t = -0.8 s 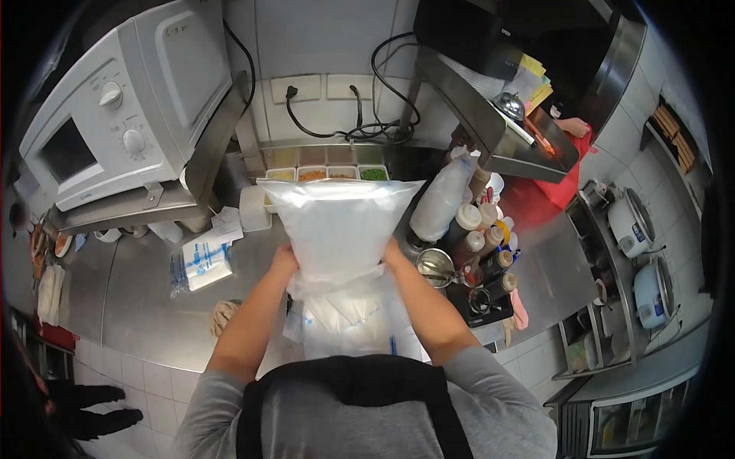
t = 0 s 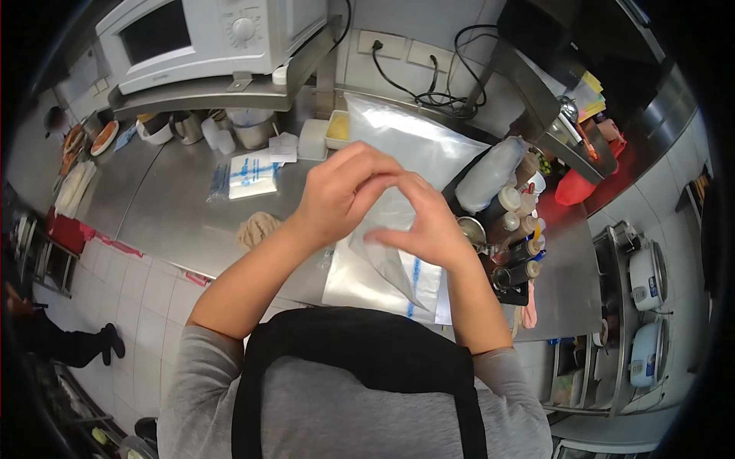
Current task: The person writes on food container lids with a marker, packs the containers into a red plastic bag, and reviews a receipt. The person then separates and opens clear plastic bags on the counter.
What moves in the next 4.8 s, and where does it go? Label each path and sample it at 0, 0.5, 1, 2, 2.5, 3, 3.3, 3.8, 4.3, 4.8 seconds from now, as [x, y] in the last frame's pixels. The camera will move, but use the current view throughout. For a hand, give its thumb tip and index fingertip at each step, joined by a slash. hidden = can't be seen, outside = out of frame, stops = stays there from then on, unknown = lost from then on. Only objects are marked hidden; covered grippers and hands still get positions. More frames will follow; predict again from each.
clear plastic bag with blue print: [388, 241] [350, 230] [307, 202] [240, 257] [323, 224] [401, 259] [393, 253] [466, 256] [412, 198] [391, 177]
left hand: [388, 181]/[389, 167] [306, 185]/[309, 170] [269, 215]/[245, 157] [238, 256]/[250, 256] [263, 202]/[258, 193] [368, 267]/[367, 258] [412, 237]/[411, 219] [406, 262]/[401, 268] [368, 144]/[367, 146] [348, 182]/[353, 181]
right hand: [380, 216]/[386, 189] [404, 203]/[412, 193] [319, 204]/[310, 191] [292, 198]/[286, 186] [419, 180]/[422, 171] [460, 192]/[446, 207] [424, 205]/[433, 226] [545, 207]/[532, 219] [508, 151]/[500, 151] [422, 199]/[419, 195]

